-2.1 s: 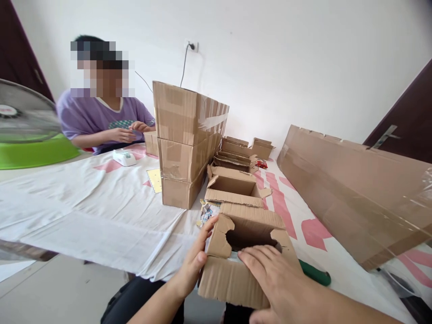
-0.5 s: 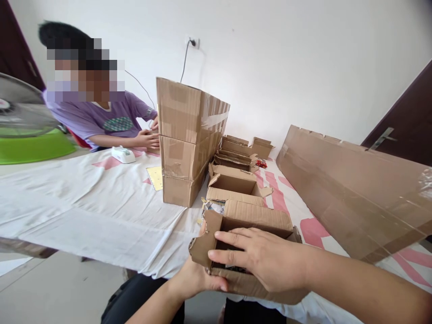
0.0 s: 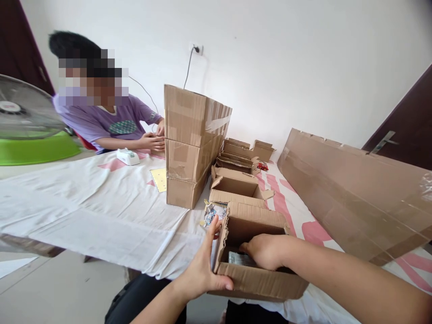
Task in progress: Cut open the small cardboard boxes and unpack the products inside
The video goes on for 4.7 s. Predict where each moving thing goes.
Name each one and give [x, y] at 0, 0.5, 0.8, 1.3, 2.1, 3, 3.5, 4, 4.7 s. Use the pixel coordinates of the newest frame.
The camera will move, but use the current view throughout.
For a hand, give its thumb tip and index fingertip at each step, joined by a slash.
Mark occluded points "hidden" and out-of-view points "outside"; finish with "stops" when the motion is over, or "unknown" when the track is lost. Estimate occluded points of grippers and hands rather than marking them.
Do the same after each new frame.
small open cardboard box: [257, 254] [259, 253] [245, 245] [238, 234] [242, 235] [242, 235] [242, 235] [242, 235] [234, 221]
green and white drink carton: [241, 259] [239, 256] [252, 226] [279, 219] [271, 215] [246, 176] [299, 276] [237, 289] [226, 274]
left hand: [229, 289]/[214, 216] [234, 288]/[220, 219] [219, 265]/[212, 210] [214, 244]/[206, 207] [212, 223]/[209, 193] [243, 183]/[237, 171] [277, 293]/[271, 251] [223, 294]/[229, 274] [221, 291]/[222, 260]
right hand: [254, 268]/[243, 261] [246, 262]/[244, 255] [257, 245]/[250, 217] [277, 228]/[277, 207] [276, 222]/[271, 207] [250, 182]/[252, 170] [321, 323]/[307, 247] [240, 307]/[238, 277] [223, 301]/[228, 260]

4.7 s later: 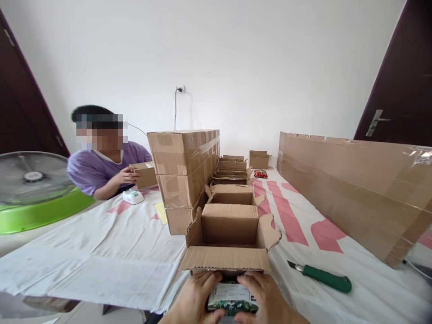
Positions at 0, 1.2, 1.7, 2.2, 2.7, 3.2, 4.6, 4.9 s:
small open cardboard box: [228, 238] [226, 228] [226, 227] [226, 227] [226, 227] [226, 224] [229, 216] [229, 204]
green and white drink carton: [233, 298] [236, 285] [251, 277] [254, 277] [251, 277] [245, 258] [232, 241] [228, 233]
small open cardboard box: [232, 195] [232, 190] [234, 188] [234, 188] [234, 188] [234, 186] [233, 182] [233, 177]
left hand: [226, 316]/[226, 283] [226, 298]/[227, 260] [224, 293]/[230, 261] [226, 302]/[227, 257] [224, 295]/[223, 263] [210, 273]/[221, 261] [228, 260]/[231, 244] [231, 263]/[228, 237]
right hand: outside/[235, 282] [238, 301]/[238, 266] [239, 300]/[240, 266] [241, 301]/[240, 265] [241, 301]/[241, 264] [249, 291]/[243, 261] [246, 291]/[242, 281] [245, 292]/[241, 281]

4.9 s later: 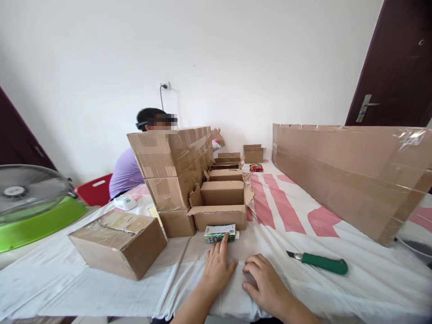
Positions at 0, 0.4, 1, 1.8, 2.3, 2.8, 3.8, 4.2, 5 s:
green and white drink carton: [220, 234] [222, 221] stops
small taped cardboard box: [119, 242] [119, 242] [119, 242] [119, 242] [119, 242] [156, 247] [231, 258] [241, 258] [240, 258]
left hand: [231, 259]/[226, 234] [231, 260]/[226, 234] [228, 258]/[226, 238] [205, 244]/[203, 232] unknown
right hand: [246, 286]/[242, 276] [246, 287]/[242, 277] [246, 287]/[242, 277] [247, 287]/[242, 276] [246, 288]/[242, 279] [245, 288]/[242, 278] [270, 256]/[265, 239] [280, 243]/[270, 238] [314, 258]/[306, 250]

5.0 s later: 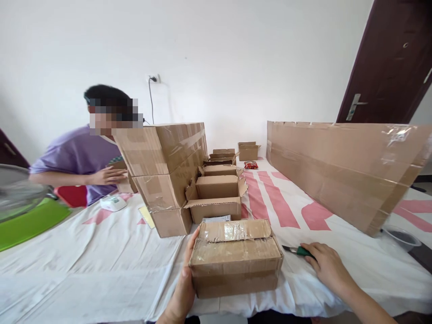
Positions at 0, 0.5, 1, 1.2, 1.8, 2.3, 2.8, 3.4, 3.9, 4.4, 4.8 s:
green utility knife: [307, 253] [245, 225] [246, 239] [274, 234] [215, 231] [213, 240] [216, 243] [259, 217] [291, 251] hidden hidden
left hand: [181, 264]/[197, 231] [198, 266]/[197, 231] [198, 266]/[198, 231] [199, 266]/[198, 231] [199, 267]/[200, 230] [200, 266]/[199, 229] [199, 267]/[199, 230] [201, 267]/[195, 235] [192, 267]/[197, 240] [192, 269]/[195, 241] [196, 272]/[198, 242]
right hand: [307, 252]/[300, 244] [250, 225]/[242, 220] [250, 239]/[252, 241] [275, 234]/[279, 239] [224, 234]/[213, 228] [230, 239]/[214, 234] [236, 239]/[222, 239] [265, 218]/[257, 214] [289, 248]/[286, 243] [234, 259]/[237, 239] [237, 263]/[237, 247]

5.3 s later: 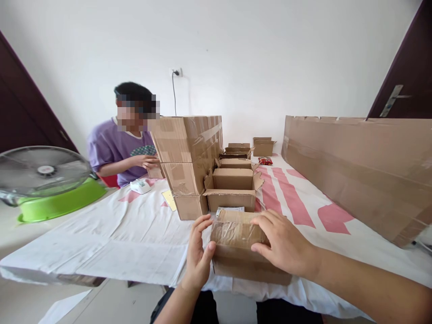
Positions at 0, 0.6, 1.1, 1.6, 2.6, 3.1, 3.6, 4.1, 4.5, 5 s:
left hand: [211, 242]/[214, 223] [219, 214]/[218, 216] [214, 227]/[217, 229] [214, 229]/[211, 231] [199, 232]/[197, 233] [218, 238]/[216, 225] [219, 238]/[207, 219] [207, 270]/[220, 261] [222, 264]/[231, 255] [222, 267]/[231, 257]
right hand: [255, 244]/[251, 229] [225, 225]/[223, 224] [225, 224]/[220, 231] [222, 224]/[220, 233] [221, 235]/[218, 232] [235, 214]/[236, 218] [283, 196]/[282, 205] [300, 225]/[301, 228] [314, 249]/[314, 250] [344, 296]/[343, 299]

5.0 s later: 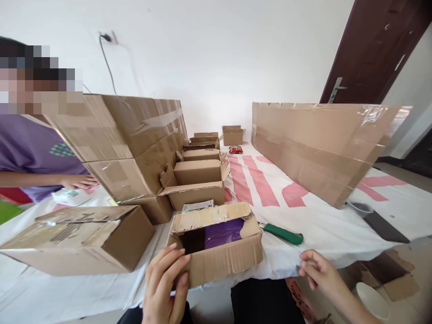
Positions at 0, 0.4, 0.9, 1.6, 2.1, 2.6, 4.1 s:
purple plastic packet: [223, 233] [223, 233] [223, 233] [223, 233] [223, 233] [214, 233] [214, 226]
left hand: [182, 273]/[190, 260] [181, 275]/[189, 261] [179, 278]/[188, 262] [180, 271]/[188, 253] [182, 268]/[190, 250] [182, 271]/[190, 253] [178, 272]/[187, 253]
right hand: [299, 259]/[299, 261] [303, 271]/[298, 254] [295, 257]/[297, 263] [283, 237]/[275, 229] [205, 240]/[207, 231] [224, 241]/[223, 229] [221, 206]/[218, 212]

